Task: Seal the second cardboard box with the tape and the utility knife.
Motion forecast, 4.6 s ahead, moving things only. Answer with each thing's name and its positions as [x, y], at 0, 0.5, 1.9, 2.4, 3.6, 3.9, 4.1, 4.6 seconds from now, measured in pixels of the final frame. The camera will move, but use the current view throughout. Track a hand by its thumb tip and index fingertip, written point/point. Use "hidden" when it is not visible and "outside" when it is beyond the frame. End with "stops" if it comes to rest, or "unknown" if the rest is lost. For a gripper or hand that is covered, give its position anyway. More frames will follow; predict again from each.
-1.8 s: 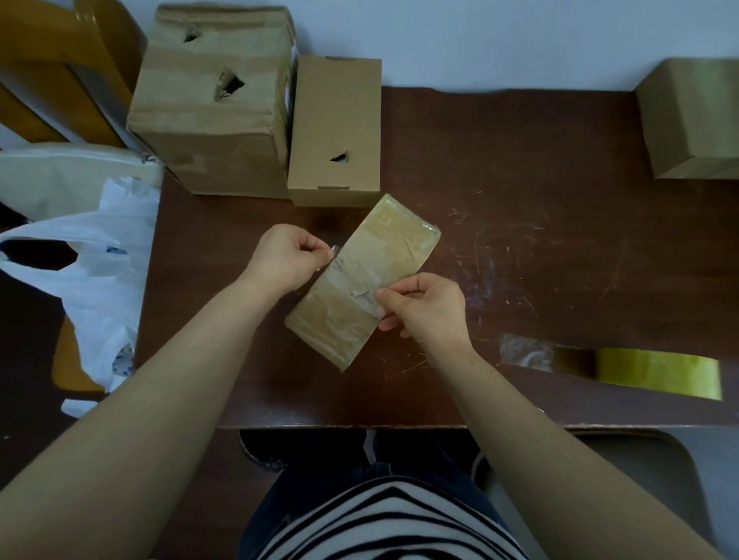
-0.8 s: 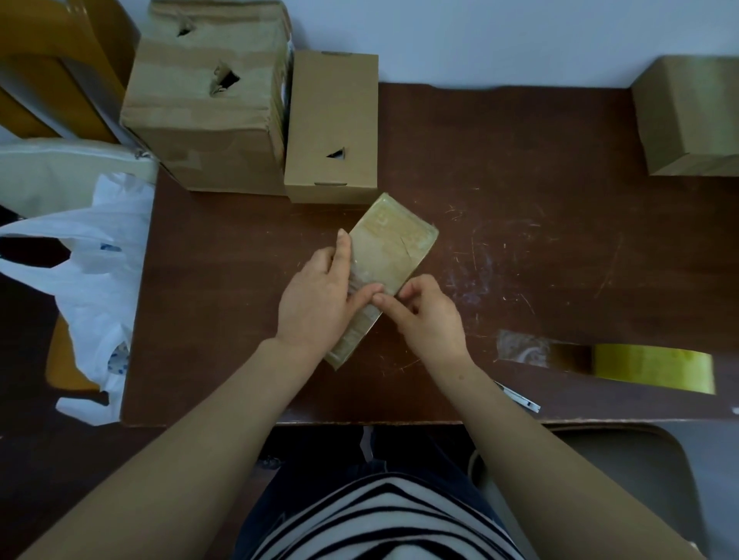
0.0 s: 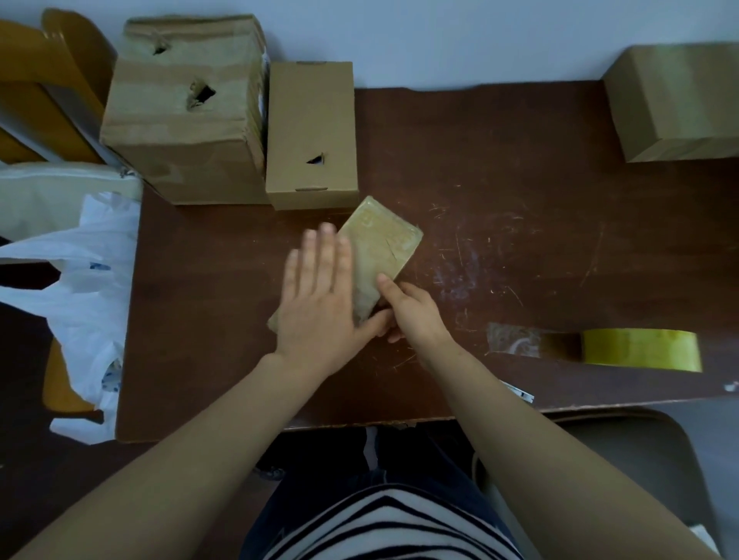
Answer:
silver utility knife: [503, 384] [503, 384] [503, 384] [544, 394] [539, 404] [539, 407] [539, 420] [496, 380]
left hand: [392, 311]/[340, 237] [398, 326]/[347, 240] [441, 329]/[438, 287] [493, 317]/[506, 298] [477, 338]/[481, 314] [497, 346]/[499, 331] [505, 338]/[499, 337] [518, 327]/[522, 327]
right hand: [378, 273]/[374, 298] [375, 272]/[370, 305] [449, 291]/[445, 306] [497, 384]/[493, 364] [506, 398]/[499, 400] [509, 398]/[500, 399] [513, 412]/[504, 418] [488, 367]/[492, 356]

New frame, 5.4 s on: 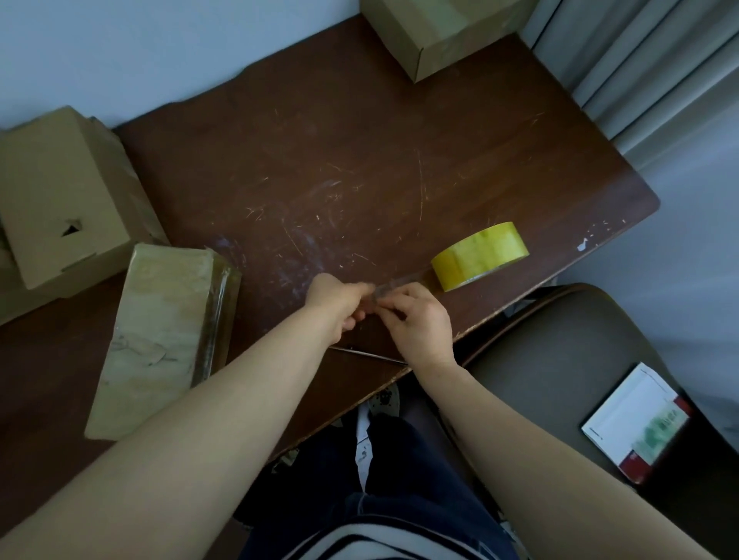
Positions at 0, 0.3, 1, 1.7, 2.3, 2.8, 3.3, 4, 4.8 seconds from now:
silver utility knife: [369, 354] [365, 354] [444, 379] [460, 320] [446, 300] [399, 312] [356, 323] [358, 329] [358, 329]
clear tape strip: hidden hidden hidden hidden hidden [403, 291] [324, 288] [166, 387] [182, 280]
left hand: [375, 282]/[368, 302] [370, 292]/[372, 299] [377, 279]/[375, 284] [374, 291]/[374, 296] [372, 290]/[372, 296] [375, 288]/[376, 297] [292, 289]/[290, 296] [134, 401]/[142, 398] [154, 263]/[164, 268]
right hand: [380, 305]/[378, 299] [362, 381]/[361, 355] [428, 377]/[428, 376] [445, 306]/[447, 312] [444, 301]/[448, 307] [433, 310]/[431, 312] [354, 316]/[348, 299] [186, 374]/[193, 372] [198, 279]/[212, 285]

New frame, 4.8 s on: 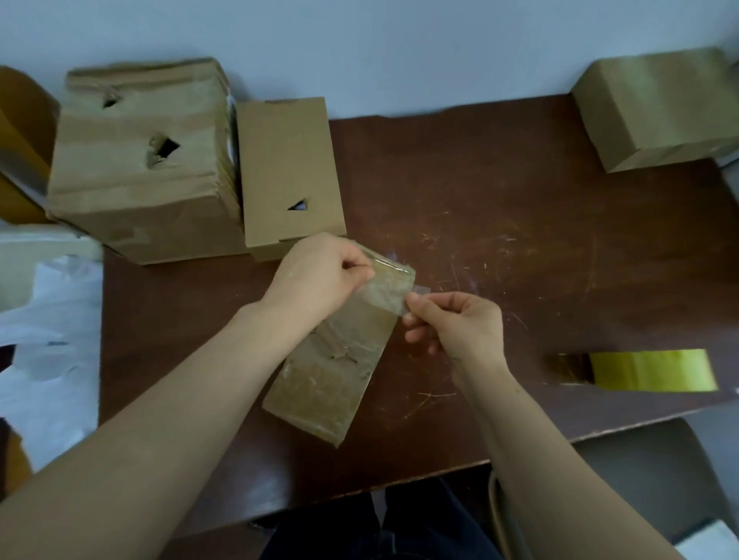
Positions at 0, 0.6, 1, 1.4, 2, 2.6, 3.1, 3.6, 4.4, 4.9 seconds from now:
left hand: [375, 267]/[378, 274] [376, 266]/[377, 259] [377, 268]/[372, 267] [377, 276]/[362, 275] [417, 334]/[400, 261] [398, 355]/[381, 264] [405, 366]/[383, 267] [386, 387]/[322, 288] [404, 376]/[387, 287] [389, 395]/[332, 301]
right hand: [405, 296]/[412, 304] [400, 295]/[409, 307] [398, 299]/[404, 308] [394, 300]/[402, 305] [394, 300]/[397, 304] [405, 301]/[397, 303] [392, 302]/[387, 278] [344, 309]/[353, 257] [387, 285]/[382, 285] [354, 317]/[372, 264]

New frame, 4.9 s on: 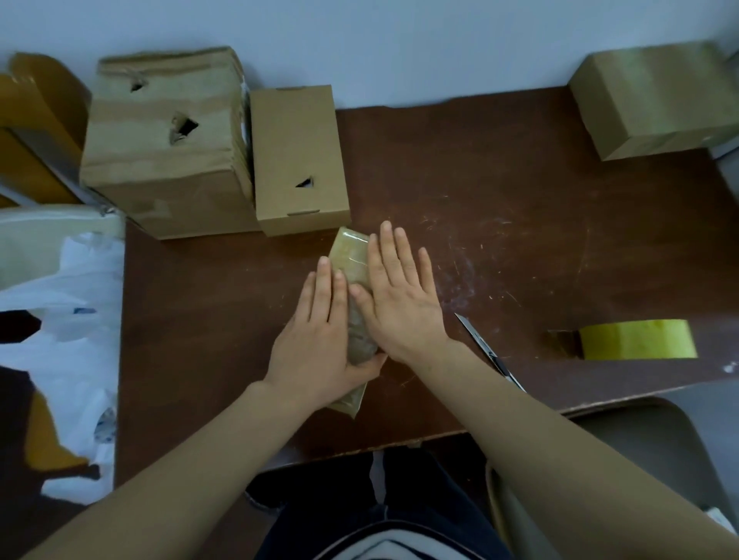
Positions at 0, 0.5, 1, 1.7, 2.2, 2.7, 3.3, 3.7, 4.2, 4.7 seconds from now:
yellow packing tape roll: [637, 339] [637, 339] [637, 339] [641, 337] [643, 335] [644, 362] [480, 387] [480, 401] [463, 386] [424, 380]
left hand: [387, 354]/[336, 270] [385, 370]/[326, 272] [454, 347]/[437, 273] [519, 355]/[516, 332] [507, 350]/[503, 326] [542, 316]/[537, 315] [380, 305]/[378, 313] [277, 270]/[272, 275] [291, 270]/[285, 277] [322, 309]/[327, 315]
right hand: [355, 285]/[373, 236] [355, 296]/[387, 248] [577, 302]/[594, 285] unknown

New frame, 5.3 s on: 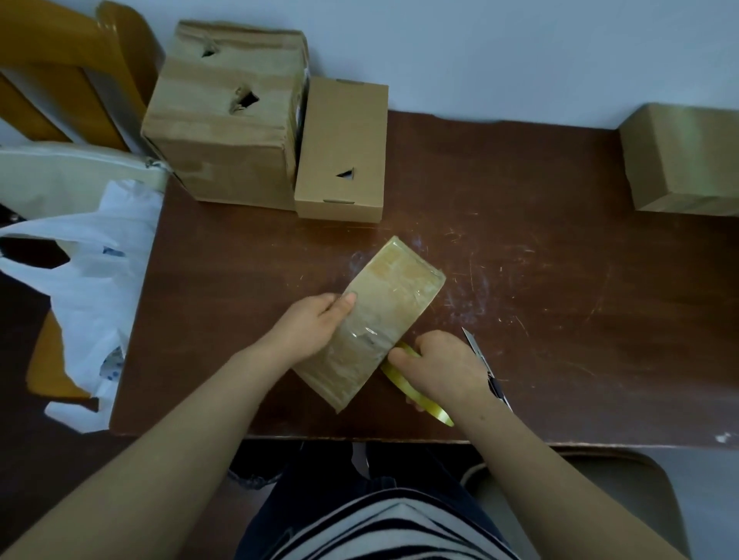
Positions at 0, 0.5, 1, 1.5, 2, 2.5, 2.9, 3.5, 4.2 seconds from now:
small tape-covered cardboard box: [364, 323] [364, 323] [361, 314] [311, 302] [320, 304] [319, 304] [318, 307] [292, 301] [289, 293]
yellow packing tape roll: [420, 386] [418, 386] [414, 383] [322, 310] [394, 384] [378, 375] [373, 375] [304, 315] [360, 379]
left hand: [356, 290]/[356, 305] [403, 350]/[393, 293] [362, 375]/[339, 283] [328, 372]/[269, 249] [325, 363]/[278, 257] [329, 373]/[308, 263] [322, 377]/[342, 298] [277, 329]/[246, 258] [293, 346]/[234, 253]
right hand: [391, 348]/[420, 369] [394, 351]/[406, 372] [385, 349]/[405, 376] [293, 303]/[297, 304] [364, 351]/[380, 378] [345, 346]/[367, 374] [341, 349]/[359, 373] [268, 302]/[279, 316] [322, 338]/[343, 372]

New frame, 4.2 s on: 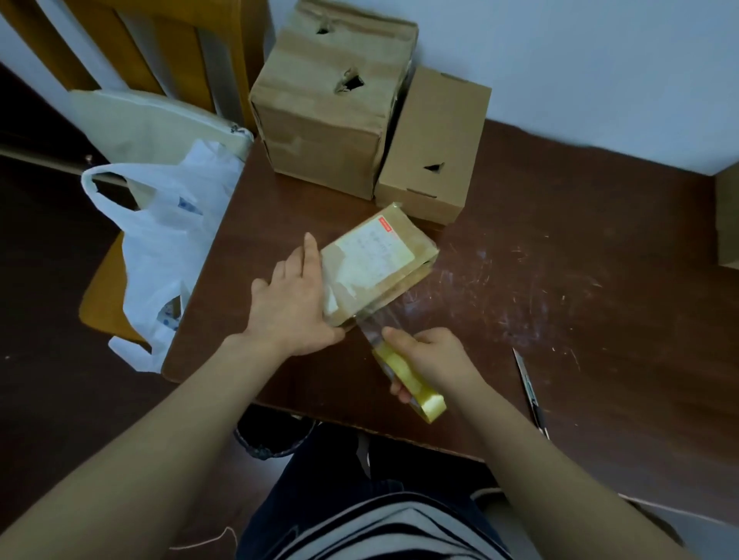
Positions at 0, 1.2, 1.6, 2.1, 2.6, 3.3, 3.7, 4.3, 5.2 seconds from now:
small tape-covered cardboard box: [352, 279] [368, 323] [358, 307] [363, 304] [357, 306] [357, 306] [355, 317] [339, 296] [341, 300]
yellow packing tape roll: [410, 379] [422, 364] [373, 318] [445, 401] [418, 379] [413, 375] [402, 351] [398, 356] [398, 372]
left hand: [348, 331]/[311, 229] [354, 341]/[348, 276] [378, 375]/[315, 257] [365, 370]/[330, 258] [377, 375]/[363, 257] [364, 378]/[362, 277] [346, 338]/[327, 281] [341, 362]/[284, 263] [344, 360]/[352, 278]
right hand: [381, 330]/[392, 368] [406, 363]/[393, 362] [340, 286]/[350, 316] [409, 360]/[424, 396] [382, 337]/[398, 367] [374, 335]/[388, 358] [379, 356]/[374, 353] [356, 320]/[380, 359] [359, 339]/[375, 363]

